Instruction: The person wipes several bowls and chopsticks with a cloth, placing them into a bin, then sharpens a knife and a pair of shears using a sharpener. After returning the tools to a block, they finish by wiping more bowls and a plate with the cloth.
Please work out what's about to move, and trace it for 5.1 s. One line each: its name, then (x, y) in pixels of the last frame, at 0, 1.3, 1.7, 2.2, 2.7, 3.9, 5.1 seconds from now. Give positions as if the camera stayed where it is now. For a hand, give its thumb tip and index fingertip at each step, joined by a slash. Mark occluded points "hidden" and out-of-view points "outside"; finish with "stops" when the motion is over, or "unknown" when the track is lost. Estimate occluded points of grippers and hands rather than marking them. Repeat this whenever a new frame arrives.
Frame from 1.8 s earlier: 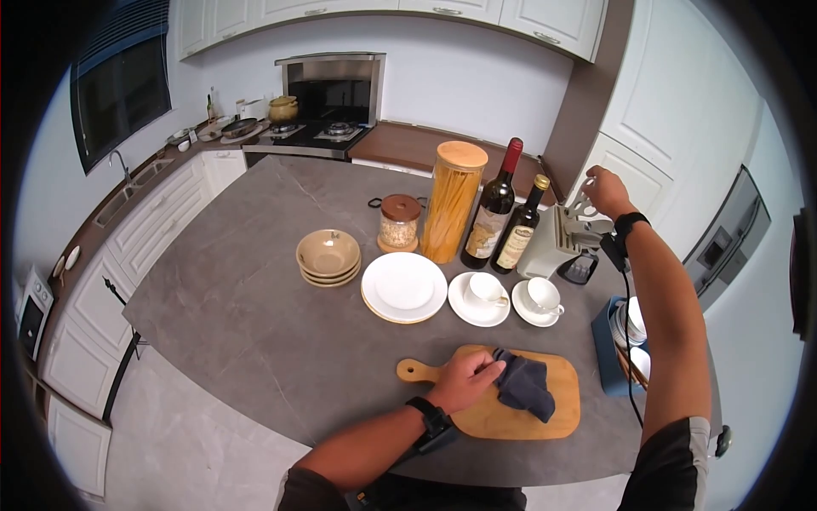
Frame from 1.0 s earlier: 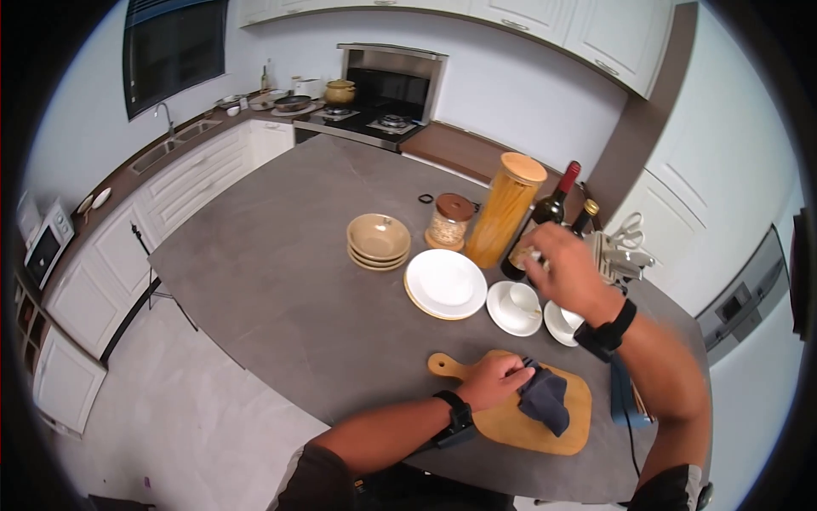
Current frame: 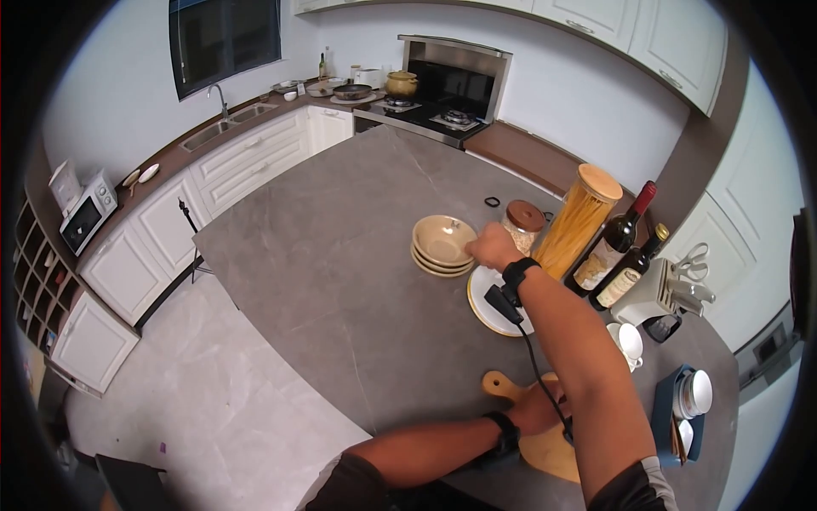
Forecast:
dark grey cloth: (591, 433) (591, 433) (586, 424) (595, 398) (594, 405) (587, 411) (597, 407)
tan ceramic bowl: (444, 240) (587, 392) (580, 378) (585, 396) (592, 401) (591, 406) (591, 408)
left hand: (577, 400)/(576, 393) (563, 352)/(598, 365) (559, 347)/(583, 351) (582, 381)/(589, 369) (589, 398)/(593, 374) stops
right hand: (470, 248)/(482, 249) (605, 394)/(597, 394) (588, 434)/(604, 409) (584, 429)/(591, 407) (592, 423)/(599, 407) (579, 439)/(581, 425) (588, 424)/(597, 414)

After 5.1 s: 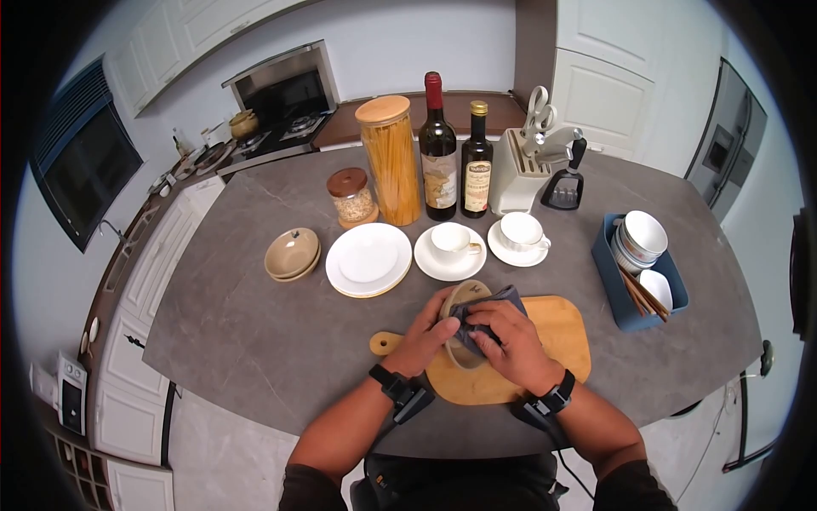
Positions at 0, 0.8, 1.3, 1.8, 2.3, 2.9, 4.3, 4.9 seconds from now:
dark grey cloth: (486, 316) (492, 307) (499, 306) (498, 306) (498, 305) (497, 301) (511, 309) (508, 311)
tan ceramic bowl: (467, 322) (469, 317) (477, 326) (479, 331) (478, 335) (477, 321) (470, 323) (463, 320)
left hand: (454, 319)/(464, 290) (464, 337)/(455, 282) (469, 339)/(472, 296) (469, 335)/(473, 298) (467, 335)/(474, 300) (469, 336)/(466, 290) (446, 302)/(454, 310) (449, 302)/(463, 312)
right hand: (475, 340)/(473, 325) (486, 319)/(503, 284) (492, 314)/(506, 282) (490, 317)/(500, 285) (490, 318)/(499, 285) (492, 313)/(501, 283) (519, 295)/(492, 296) (517, 309)/(500, 282)

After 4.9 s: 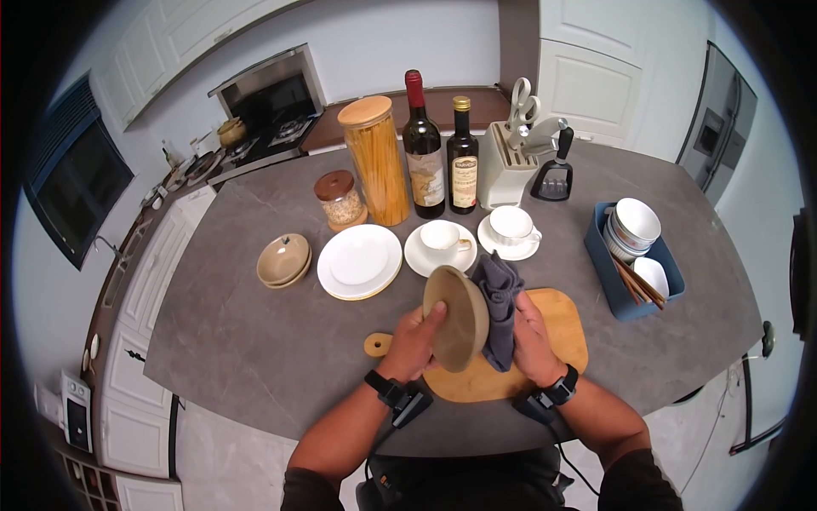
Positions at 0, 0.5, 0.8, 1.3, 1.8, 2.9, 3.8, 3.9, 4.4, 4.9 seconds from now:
dark grey cloth: (499, 307) (489, 319) (492, 311) (481, 354) stops
tan ceramic bowl: (454, 318) (433, 300) (426, 293) (445, 297) (486, 291) (569, 260) (568, 261) (568, 259) (569, 259) (579, 255)
left hand: (439, 300)/(455, 310) (416, 289)/(428, 296) (405, 287)/(418, 292) (415, 293)/(427, 299) (421, 294)/(435, 312) (441, 309)/(440, 318) stops
right hand: (507, 305)/(489, 278) (488, 315)/(473, 296) (504, 314)/(496, 284) (488, 308)/(487, 289) (513, 294)/(503, 288) (591, 272)/(581, 284) (592, 253)/(586, 260) (594, 251)/(589, 257) (589, 263)/(586, 269) (601, 267)/(596, 273)

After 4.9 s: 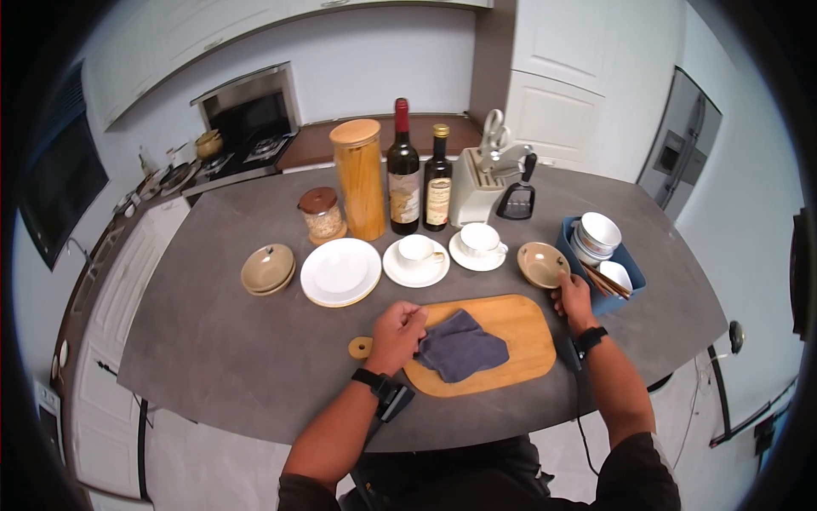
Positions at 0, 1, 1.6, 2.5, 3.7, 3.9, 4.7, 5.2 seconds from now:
dark grey cloth: (460, 346) (451, 350) (456, 343) (457, 340) (473, 309) (469, 306) (463, 324) (463, 319)
tan ceramic bowl: (267, 267) (267, 267) (268, 266) (295, 268) (453, 311) stops
left hand: (425, 311)/(423, 315) (286, 286)/(292, 301) (258, 281)/(258, 294) (275, 278)/(286, 266) (447, 305)/(452, 287) (452, 312)/(449, 286) (453, 318)/(448, 286) (448, 318)/(448, 286)
right hand: (562, 273)/(559, 280) (463, 355)/(464, 335) (466, 350)/(470, 333) (464, 342)/(469, 333) (478, 314)/(489, 300) (479, 313)/(484, 296) (478, 345)/(461, 328) (457, 335)/(452, 302)

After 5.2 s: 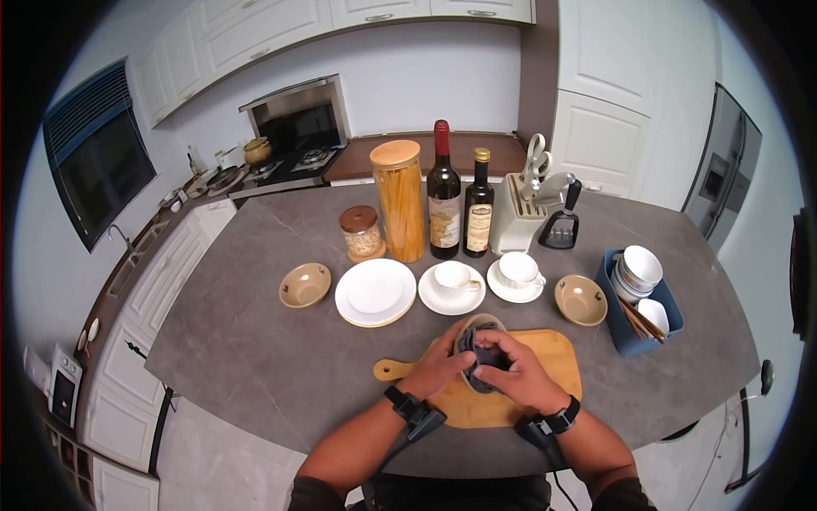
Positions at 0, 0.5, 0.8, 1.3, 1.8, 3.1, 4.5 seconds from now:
dark grey cloth: (486, 356) (495, 351) (516, 324) (487, 330) (469, 374) (518, 320) (508, 332)
tan ceramic bowl: (481, 351) (475, 344) (478, 352) (482, 362) (479, 350) (475, 340) (465, 329)
left hand: (472, 353)/(478, 319) (455, 332)/(474, 317) (452, 329)/(477, 323) (470, 349)/(480, 324) (449, 339)/(482, 330) (455, 336)/(470, 329) (439, 327)/(444, 324)
right hand: (478, 372)/(476, 338) (503, 393)/(480, 372) (520, 356)/(502, 345) (489, 363)/(480, 333) (480, 393)/(463, 367) (522, 332)/(509, 309) (511, 337)/(502, 312)

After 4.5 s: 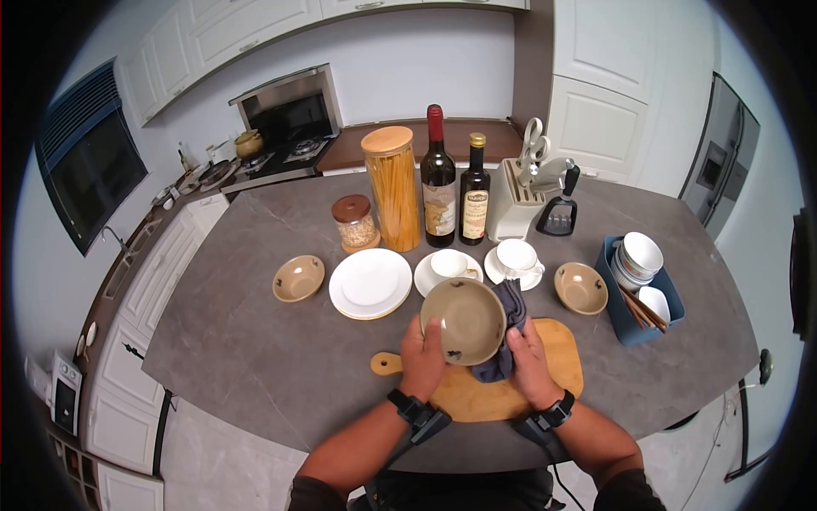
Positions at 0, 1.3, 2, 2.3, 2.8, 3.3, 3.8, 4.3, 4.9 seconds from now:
left hand: (437, 319)/(442, 316) (456, 328)/(460, 320) (464, 333)/(460, 309) (455, 326)/(455, 317) (452, 323)/(457, 309) (457, 326)/(453, 307) (461, 327)/(457, 310) (465, 332)/(457, 312) (466, 334)/(457, 312)
right hand: (511, 329)/(502, 302) (503, 327)/(504, 303) (507, 322)/(504, 302) (504, 325)/(501, 306) (504, 324)/(503, 307) (492, 340)/(497, 310) (489, 345)/(495, 318) stops

